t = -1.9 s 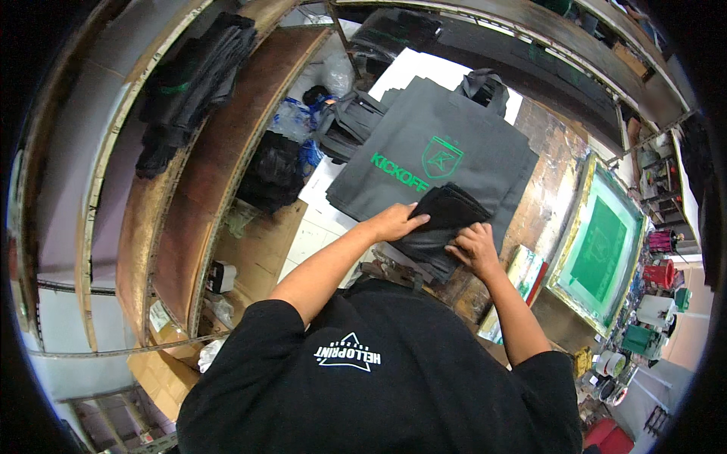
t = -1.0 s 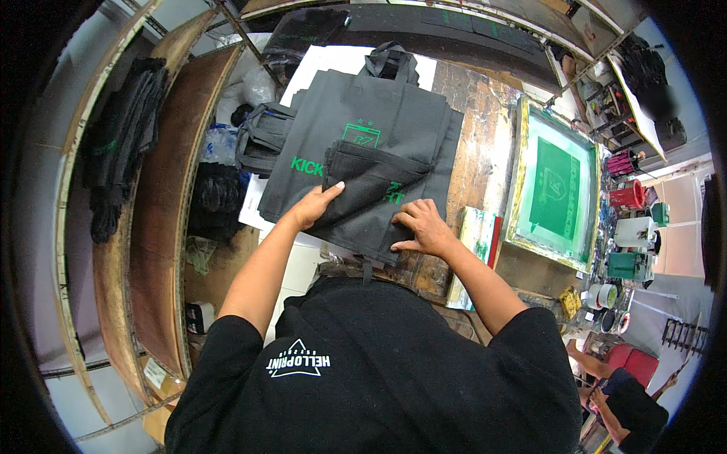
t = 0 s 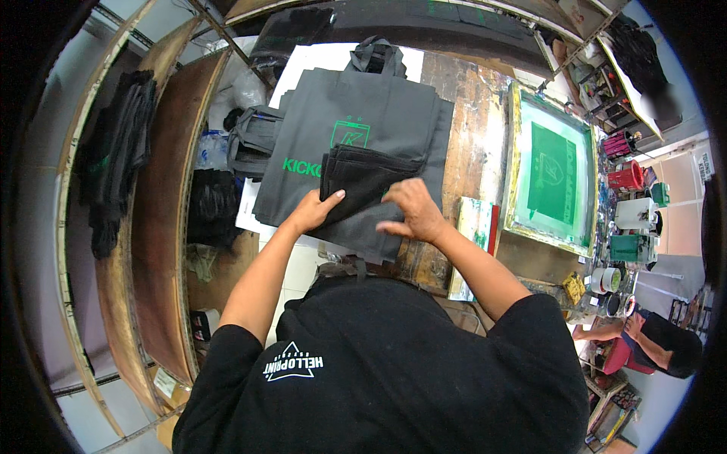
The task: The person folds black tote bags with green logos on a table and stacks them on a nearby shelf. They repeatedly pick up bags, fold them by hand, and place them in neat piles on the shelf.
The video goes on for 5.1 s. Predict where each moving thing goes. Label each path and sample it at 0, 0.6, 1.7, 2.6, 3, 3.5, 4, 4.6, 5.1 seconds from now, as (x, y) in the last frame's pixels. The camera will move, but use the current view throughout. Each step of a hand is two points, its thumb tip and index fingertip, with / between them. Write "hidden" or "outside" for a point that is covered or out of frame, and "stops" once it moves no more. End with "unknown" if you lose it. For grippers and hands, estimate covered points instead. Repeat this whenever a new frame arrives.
left hand: (341, 195)/(336, 199) (351, 213)/(346, 201) (345, 199)/(340, 200) (344, 195)/(340, 196) (355, 215)/(346, 199) (351, 201)/(348, 201) (353, 225)/(365, 205) (338, 236)/(348, 208) (334, 223)/(343, 205)
right hand: (382, 221)/(386, 201) (374, 191)/(385, 193) (385, 228)/(390, 204) (371, 185)/(388, 189) (372, 184)/(381, 191) (414, 171)/(420, 170) (405, 170)/(401, 174) (410, 187)/(415, 178) (426, 169)/(416, 172)

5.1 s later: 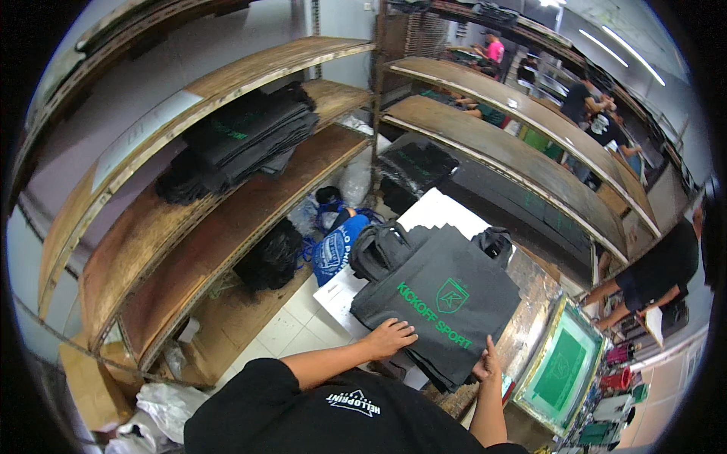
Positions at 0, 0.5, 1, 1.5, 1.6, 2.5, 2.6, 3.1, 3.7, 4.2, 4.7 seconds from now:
left hand: (400, 345)/(416, 336) (406, 344)/(415, 337) (411, 340)/(418, 335) (408, 340)/(417, 335) (407, 339)/(416, 335) (395, 334)/(415, 328) (395, 328)/(417, 322) (381, 324)/(405, 320) stops
right hand: (483, 339)/(472, 338) (467, 346)/(477, 348) (469, 347)/(479, 346) (468, 346)/(476, 346) (470, 344)/(474, 347) (476, 330)/(482, 329) (482, 327)/(488, 323) (463, 338)/(470, 338) (462, 337)/(468, 336) (468, 335)/(463, 336) (468, 335)/(465, 335)

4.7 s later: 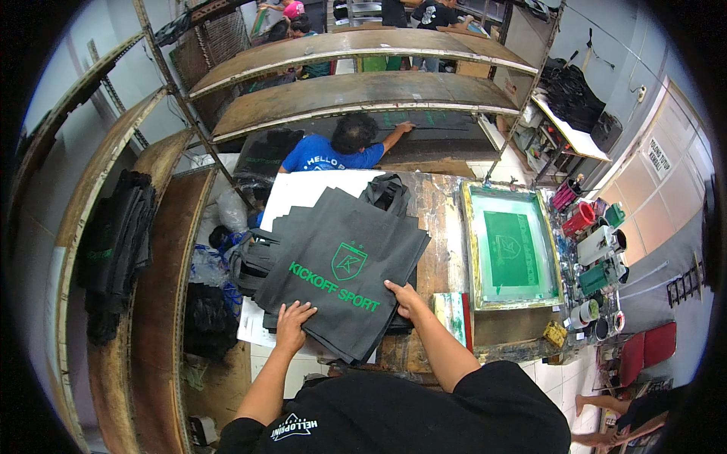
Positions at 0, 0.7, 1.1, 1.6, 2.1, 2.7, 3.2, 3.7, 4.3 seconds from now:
stack of black tote bags with green logo: (344, 269) (343, 268) (345, 264) (339, 263) (330, 265) stops
single black tote bag with green logo: hidden hidden hidden hidden hidden hidden hidden (245, 185) (279, 132)
left hand: (300, 326)/(315, 309) (300, 325)/(314, 310) (297, 318)/(308, 297) (288, 293)/(291, 286) (283, 299)/(281, 292) (287, 299)/(287, 295) (290, 299)/(292, 298) (291, 299)/(292, 296) (285, 296)/(284, 291)
right hand: (385, 281)/(387, 281) (385, 282)/(390, 281) (393, 279)/(403, 278) (384, 288)/(389, 285) (376, 210)/(387, 213) (357, 156)/(366, 158) (330, 161)/(340, 163) (276, 158)/(269, 151) (278, 85)/(274, 71)

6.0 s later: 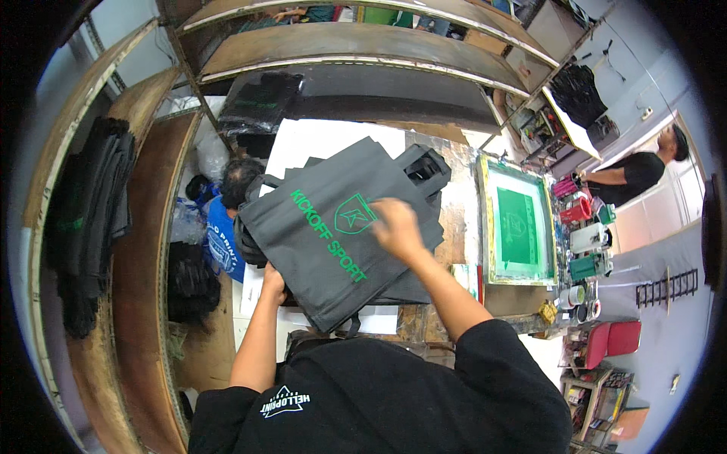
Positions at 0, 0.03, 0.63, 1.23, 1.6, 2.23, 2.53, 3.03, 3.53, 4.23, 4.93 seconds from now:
stack of black tote bags with green logo: (346, 233) (347, 233) (346, 231) (382, 219) (379, 227) (379, 242) (394, 234) (393, 238) (364, 248) (349, 260) (353, 263)
single black tote bag with green logo: (343, 225) (344, 225) (343, 224) (379, 212) (375, 220) (376, 237) (390, 228) (390, 233) (364, 241) (350, 256) (353, 258)
left hand: (293, 259)/(289, 250) (293, 258)/(289, 250) (291, 253)/(287, 248) (353, 223)/(338, 207) (342, 241)/(325, 227) (331, 272)/(319, 263) (337, 266)/(326, 254) (327, 272)/(320, 255) (304, 282)/(301, 268) (295, 285)/(286, 272) (300, 290)/(294, 273)
right hand: (378, 225)/(376, 204) (393, 221)/(396, 202) (421, 228)/(433, 212) (425, 242)/(401, 246) (413, 242)/(405, 241) (425, 255)/(429, 247) (447, 251)/(446, 243) (462, 266)/(462, 253) (431, 276)/(433, 265) (397, 287)/(393, 280) (398, 290)/(408, 276)

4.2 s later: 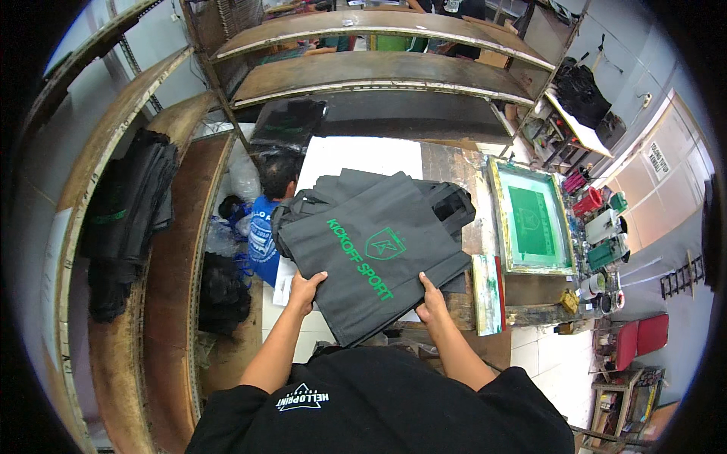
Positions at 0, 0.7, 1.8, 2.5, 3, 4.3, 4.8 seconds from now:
stack of black tote bags with green logo: (375, 252) (379, 254) (231, 247) (197, 271) (196, 294) (178, 302) (182, 308)
single black tote bag with green logo: (376, 247) (378, 250) (229, 243) (194, 268) (193, 291) (176, 299) hidden
left hand: (326, 274)/(318, 264) (331, 278)/(325, 265) (212, 304)/(210, 297) (189, 318)/(188, 315) (171, 321)/(174, 323) (172, 319)/(161, 329) (184, 327)/(180, 336)
right hand: (419, 275)/(416, 272) (421, 279)/(430, 268) (279, 236)/(283, 222) (218, 259)/(220, 249) (192, 262)/(193, 257) (181, 274)/(192, 266) (209, 256)/(218, 253)

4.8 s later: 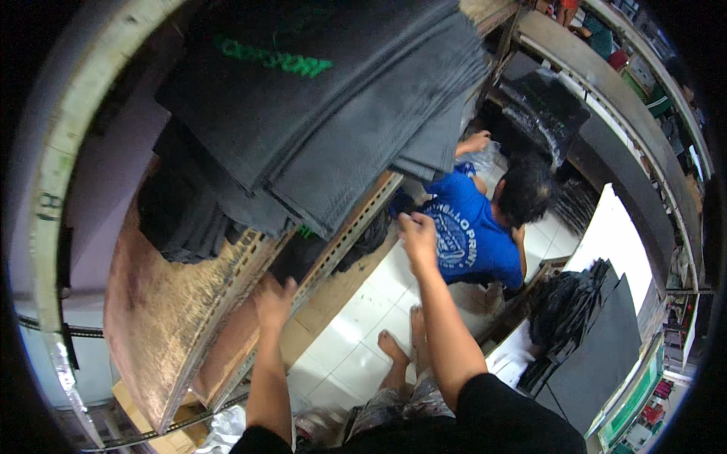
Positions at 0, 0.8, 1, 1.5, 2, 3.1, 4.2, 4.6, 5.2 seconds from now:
stack of black tote bags with green logo: (290, 57) (296, 67) (289, 73) (299, 74) (495, 235) (377, 193) (285, 238) (283, 245) (276, 254)
left hand: (297, 286)/(278, 284) (236, 130)/(241, 141) (242, 143)/(231, 150) (191, 172)/(220, 192) (346, 314)/(355, 280) (308, 224)/(307, 212) (266, 189)/(267, 189) (263, 182)/(265, 184) (265, 166)/(265, 170)
right hand: (402, 217)/(413, 215) (393, 18)/(404, 46) (371, 1)/(373, 27) (402, 15)/(413, 15) (636, 254)/(623, 231) (456, 157)/(457, 144) (384, 132)/(391, 127) (375, 137)/(385, 135) (381, 135)/(389, 142)

